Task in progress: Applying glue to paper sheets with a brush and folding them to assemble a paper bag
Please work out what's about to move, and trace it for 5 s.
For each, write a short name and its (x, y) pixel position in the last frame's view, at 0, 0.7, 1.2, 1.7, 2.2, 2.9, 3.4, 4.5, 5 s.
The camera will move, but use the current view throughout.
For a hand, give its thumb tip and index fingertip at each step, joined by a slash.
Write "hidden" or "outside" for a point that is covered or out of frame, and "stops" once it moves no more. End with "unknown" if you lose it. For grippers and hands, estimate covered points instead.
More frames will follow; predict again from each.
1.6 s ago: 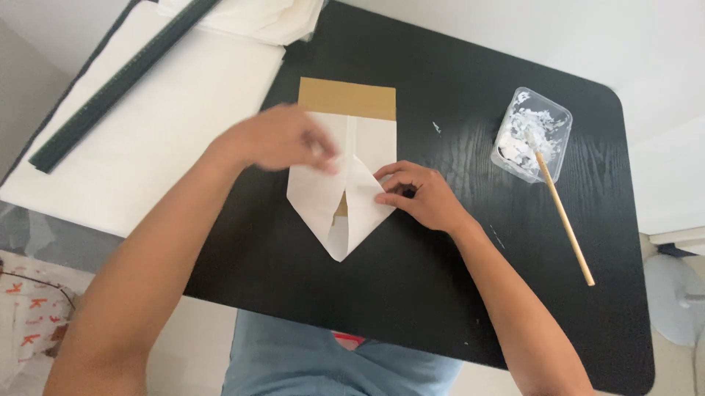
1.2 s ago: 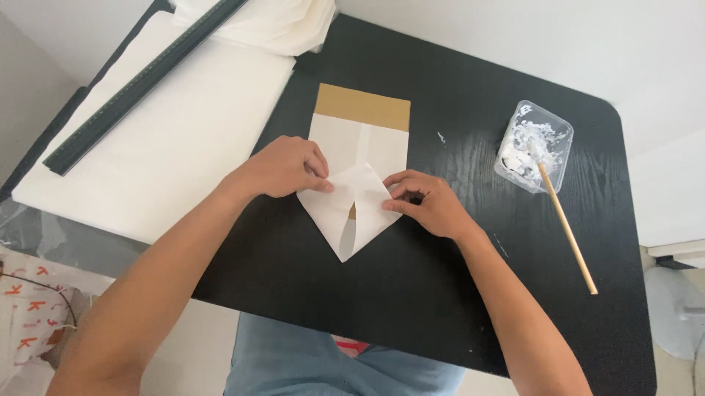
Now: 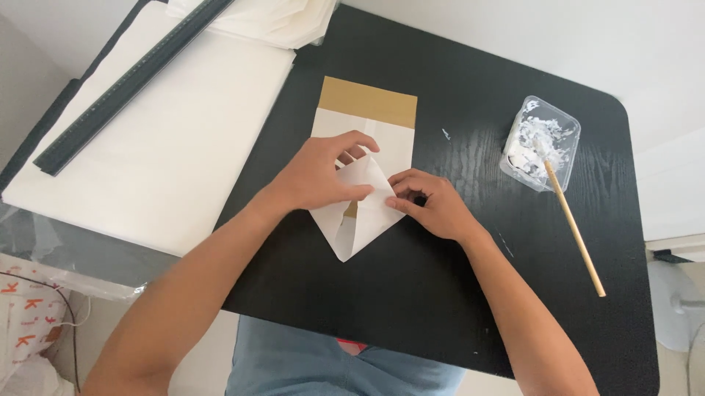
left hand: (369, 190)/(376, 149) (370, 158)/(372, 143) (371, 153)/(373, 144) (362, 161)/(368, 156) (365, 153)/(371, 150) (377, 163)/(380, 144) (371, 162)/(374, 145) (361, 151)/(367, 155) (358, 149)/(365, 149)
right hand: (387, 201)/(387, 199) (388, 201)/(387, 198) (389, 196)/(385, 192) (388, 193)/(383, 192) (390, 186)/(382, 186) stops

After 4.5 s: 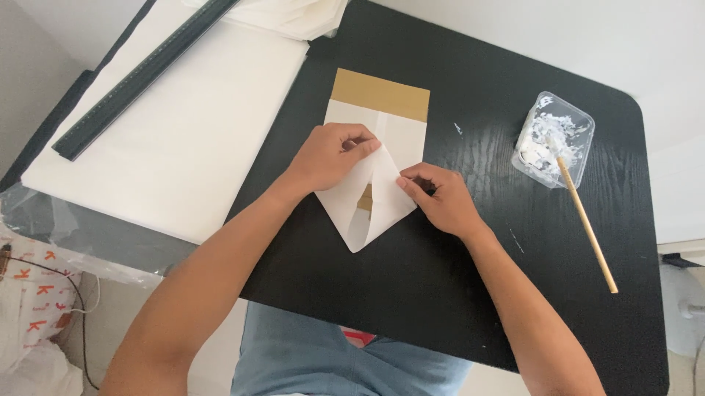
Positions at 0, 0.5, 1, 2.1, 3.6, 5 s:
left hand: (374, 142)/(380, 146) (371, 140)/(378, 140) (368, 146)/(377, 132) (341, 173)/(344, 174) (318, 202)/(323, 199) (395, 165)/(386, 161)
right hand: (401, 177)/(393, 178) (401, 179)/(394, 178) (402, 181)/(406, 173) (400, 179)/(398, 177) (399, 184)/(395, 179) (401, 181)/(421, 168)

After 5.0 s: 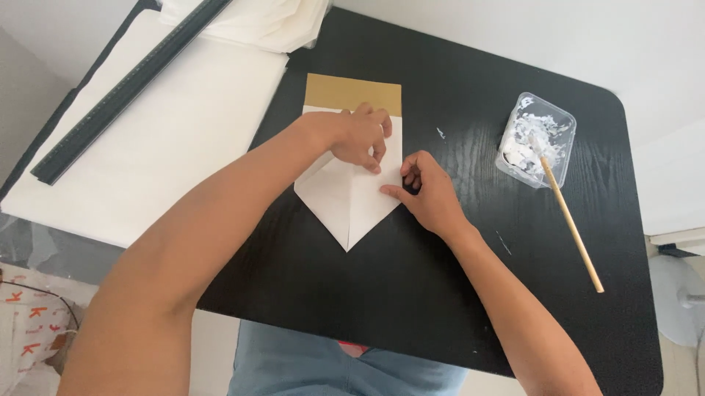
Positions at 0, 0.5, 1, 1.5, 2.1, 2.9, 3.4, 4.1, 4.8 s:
left hand: (378, 173)/(370, 169) (381, 133)/(370, 131) (349, 181)/(363, 149) (346, 174)/(352, 155) (318, 198)/(321, 194) (314, 248)/(324, 224) (333, 269)/(344, 247) (336, 272)/(350, 255) (370, 191)/(378, 197)
right hand: (385, 188)/(404, 175) (385, 190)/(402, 175) (384, 195)/(392, 170) (384, 186)/(385, 185) (379, 194)/(376, 192) (377, 196)/(371, 192) (379, 193)/(372, 190) (379, 193)/(373, 191) (430, 204)/(411, 193)

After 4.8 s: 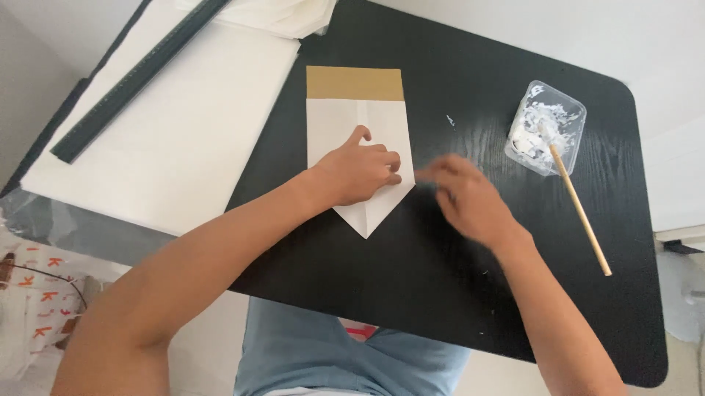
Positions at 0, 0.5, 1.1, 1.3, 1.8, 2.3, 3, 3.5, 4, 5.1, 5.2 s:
left hand: (380, 175)/(387, 182) (383, 176)/(398, 187) (382, 175)/(398, 187) (382, 175)/(397, 187) (345, 195)/(345, 196) (341, 230)/(356, 234) (341, 230)/(357, 237) (339, 179)/(344, 175) (343, 154)/(352, 143) (386, 153)/(391, 148) (381, 145)/(388, 139)
right hand: (440, 187)/(421, 177) (432, 205)/(412, 202) (394, 230)/(385, 231) (388, 239)/(377, 237) (415, 211)/(394, 194) (404, 222)/(387, 217) (389, 241)/(375, 241) (399, 181)/(386, 173) (396, 176)/(387, 171) (399, 174)/(417, 138) (400, 173)/(416, 137)

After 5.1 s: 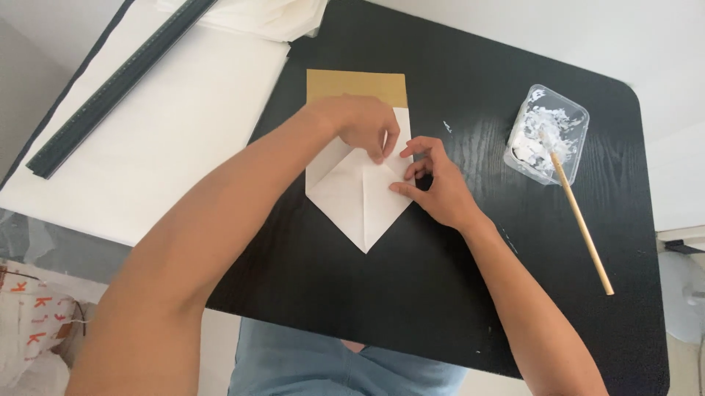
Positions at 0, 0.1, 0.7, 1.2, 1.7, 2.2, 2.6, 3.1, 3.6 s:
left hand: (379, 165)/(384, 159) (374, 156)/(381, 150) (368, 135)/(370, 128) (362, 131)/(360, 128) (342, 163)/(346, 148) (351, 148)/(357, 136) (357, 146)/(359, 140) (340, 166)/(343, 157) (338, 167)/(345, 159)
right hand: (393, 187)/(410, 149) (393, 186)/(410, 149) (393, 185)/(400, 159) (393, 184)/(399, 159) (394, 186)/(396, 160) (390, 186)/(394, 163) (391, 179)/(391, 166) (388, 168)/(390, 164) (395, 173)/(395, 165)

